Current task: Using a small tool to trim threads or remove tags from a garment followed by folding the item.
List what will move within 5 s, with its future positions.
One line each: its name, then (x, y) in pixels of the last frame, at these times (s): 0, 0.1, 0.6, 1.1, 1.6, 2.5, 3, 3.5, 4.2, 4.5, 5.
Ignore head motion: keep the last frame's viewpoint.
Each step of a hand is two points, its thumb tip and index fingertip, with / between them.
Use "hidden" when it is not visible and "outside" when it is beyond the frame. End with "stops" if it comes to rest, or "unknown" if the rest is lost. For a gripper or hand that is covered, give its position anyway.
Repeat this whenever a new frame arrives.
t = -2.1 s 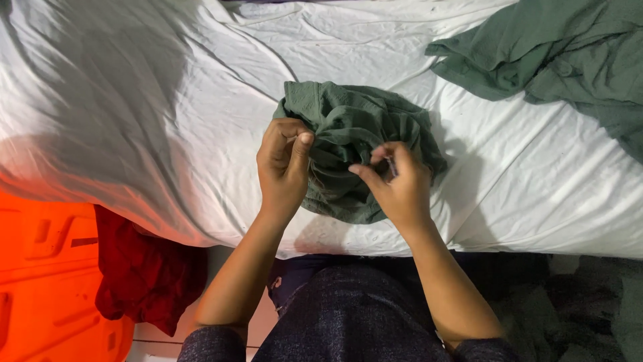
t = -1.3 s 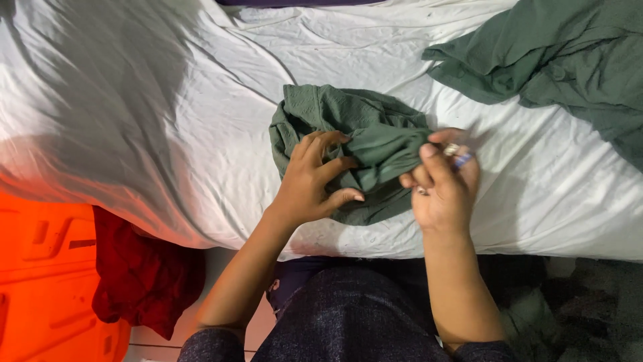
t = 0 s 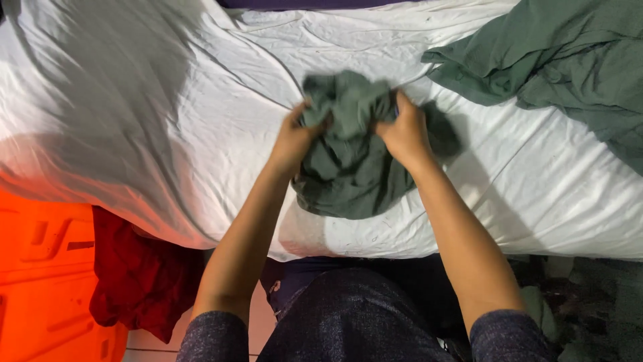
green short-sleeved shirt: (357, 146) (351, 105) (324, 74) (322, 85) (335, 108) (331, 114) (328, 119) (332, 121) (331, 127) stops
purple-handled thread snips: (414, 68) (411, 62) (404, 121) (404, 126) (465, 164) (408, 165) (380, 166) (408, 180) (382, 165) (386, 151) (398, 168)
left hand: (332, 117)/(327, 103) (314, 80)/(305, 58) (328, 142)/(315, 117) (253, 157)/(257, 147) (249, 147)/(232, 126) (349, 188)/(345, 192) (346, 171)/(339, 147) (295, 134)/(303, 141) (314, 147)/(309, 136) (323, 164)/(310, 155) (307, 151)/(310, 159)
right hand: (370, 121)/(381, 104) (366, 72)/(389, 41) (387, 120)/(389, 117) (390, 121)/(392, 120) (438, 158)/(450, 154) (373, 161)/(391, 125) (359, 176)/(378, 157) (381, 174)/(395, 171) (352, 176)/(374, 153) (370, 156)/(366, 157) (364, 169)/(382, 164)

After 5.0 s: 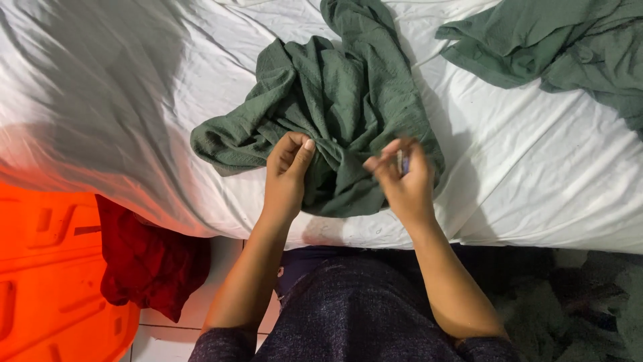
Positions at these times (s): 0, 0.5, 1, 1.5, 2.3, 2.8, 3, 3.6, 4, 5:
green short-sleeved shirt: (332, 113) (333, 115) (333, 121) (342, 101) (348, 63) (331, 69) (326, 70) (327, 84) (326, 83) (333, 98)
purple-handled thread snips: (403, 159) (409, 151) (478, 183) (457, 176) (430, 167) (402, 191) (391, 201) (378, 179) (320, 136) (356, 214)
left hand: (305, 140)/(309, 148) (316, 173)/(317, 150) (386, 282)/(393, 247) (235, 116)/(235, 108) (224, 100)/(210, 99) (340, 186)/(331, 166) (364, 204)/(360, 189) (281, 142)/(276, 135) (266, 143)/(267, 145) (303, 237)/(304, 231)
right hand: (366, 160)/(387, 153) (364, 179)/(380, 145) (456, 194)/(449, 165) (391, 165)/(401, 143) (400, 181)/(418, 153) (333, 252)/(320, 227) (365, 207)/(375, 184) (359, 172)/(365, 167) (310, 134)/(311, 134) (343, 217)/(345, 206)

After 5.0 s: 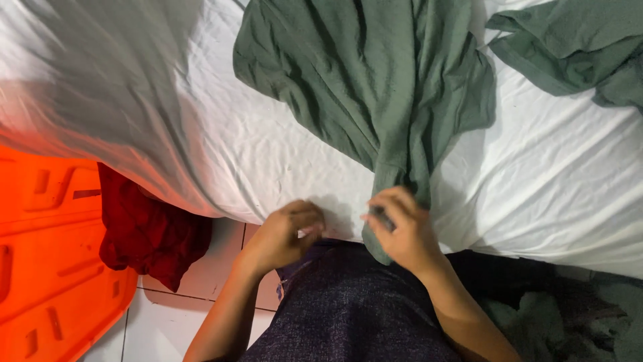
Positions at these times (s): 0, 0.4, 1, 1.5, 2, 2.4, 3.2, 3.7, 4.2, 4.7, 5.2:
green short-sleeved shirt: (372, 85) (377, 96) (403, 88) (394, 82) (382, 76) (359, 95) (361, 117) (361, 127) (351, 131) (343, 130) (342, 130)
purple-handled thread snips: (380, 216) (439, 184) (435, 245) (495, 188) (463, 140) (427, 211) (467, 180) (407, 198) (407, 175) (391, 156) (377, 171)
left hand: (322, 235)/(324, 229) (369, 213)/(373, 188) (401, 221)/(408, 199) (329, 218)/(342, 213) (274, 202)/(287, 202) (197, 167)/(201, 165) (328, 174)/(328, 177) (369, 187)/(377, 176) (363, 190)/(356, 155) (356, 190)/(350, 155) (356, 191)/(351, 156)
right hand: (366, 217)/(369, 206) (414, 185)/(421, 183) (419, 224)/(421, 224) (477, 177)/(481, 182) (447, 151)/(463, 121) (416, 210)/(414, 200) (452, 177)/(462, 173) (398, 186)/(396, 174) (404, 168)/(402, 160) (385, 158)/(388, 158) (377, 167)/(373, 167)

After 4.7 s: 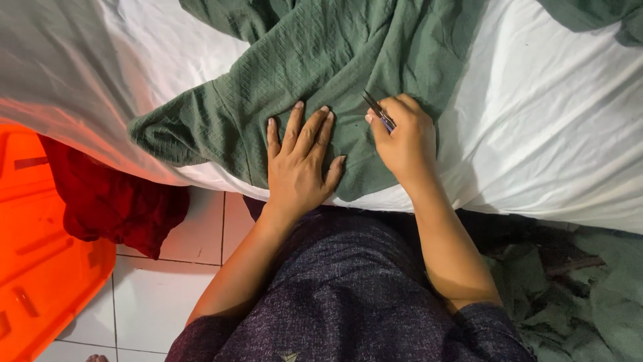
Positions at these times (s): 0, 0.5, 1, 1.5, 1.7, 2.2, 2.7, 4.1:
green short-sleeved shirt: (321, 82) (320, 83) (323, 83) (325, 93) (325, 93) (307, 105) (312, 108) (342, 105)
purple-handled thread snips: (380, 113) (364, 132) (371, 136) (419, 105) (420, 107) (433, 111) (457, 154) (418, 133)
left hand: (340, 155)/(332, 114) (340, 156)/(333, 115) (342, 155)/(335, 115) (351, 175)/(358, 143) (331, 326)/(415, 296) (296, 244)/(353, 235) (322, 265)/(367, 258) (352, 142)/(358, 138)
right hand: (373, 115)/(376, 115) (364, 127)/(359, 128) (357, 129)/(363, 122) (403, 107)/(388, 112) (399, 110)/(392, 105) (409, 112)/(439, 97) (437, 140)/(449, 138) (396, 137)/(390, 132)

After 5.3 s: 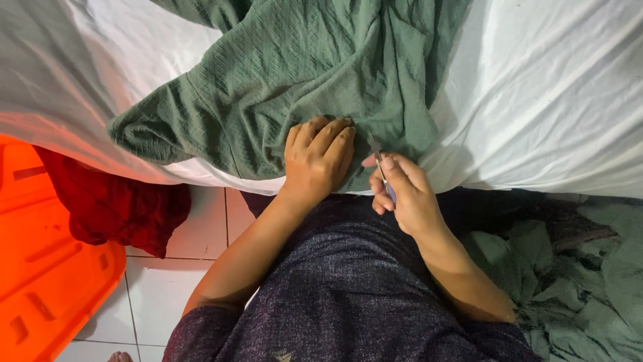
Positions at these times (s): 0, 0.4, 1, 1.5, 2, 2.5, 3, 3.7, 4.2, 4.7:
green short-sleeved shirt: (306, 85) (304, 85) (312, 78) (320, 76) (327, 74) (321, 78) (316, 76) (309, 44) (301, 46) (299, 55)
purple-handled thread snips: (383, 171) (375, 168) (374, 161) (442, 102) (490, 101) (438, 133) (464, 132) (417, 113) (400, 96) (378, 93)
left hand: (350, 129)/(354, 131) (351, 132)/(350, 134) (343, 132)/(350, 133) (335, 134)/(333, 129) (307, 124)/(302, 125) (348, 185)/(336, 151) (302, 163)/(298, 155) (213, 115)/(230, 112) (215, 117)/(232, 119) (259, 133)/(243, 92)
right hand: (387, 160)/(365, 164) (381, 155)/(360, 165) (378, 151)/(362, 158) (412, 101)/(429, 89) (464, 97)/(467, 103) (412, 132)/(425, 126) (444, 127)/(452, 123) (381, 104)/(411, 96) (376, 80)/(381, 88) (379, 91)/(379, 83)

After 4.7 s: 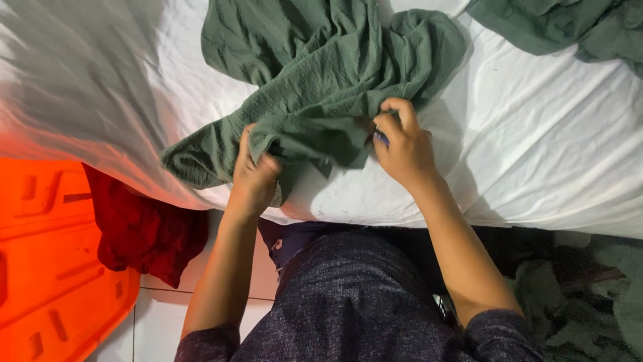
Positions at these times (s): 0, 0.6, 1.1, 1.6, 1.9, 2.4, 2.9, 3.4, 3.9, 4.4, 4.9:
green short-sleeved shirt: (316, 96) (355, 75) outside outside outside (369, 44) (380, 112) (366, 130) (365, 100) (360, 92) (362, 93)
purple-handled thread snips: (379, 134) outside outside outside outside (445, 85) (587, 49) (524, 4) outside (456, 77) (383, 76)
left hand: (282, 156)/(272, 127) (219, 93)/(212, 62) unknown
right hand: (380, 133)/(379, 125) (623, 57)/outside outside unknown

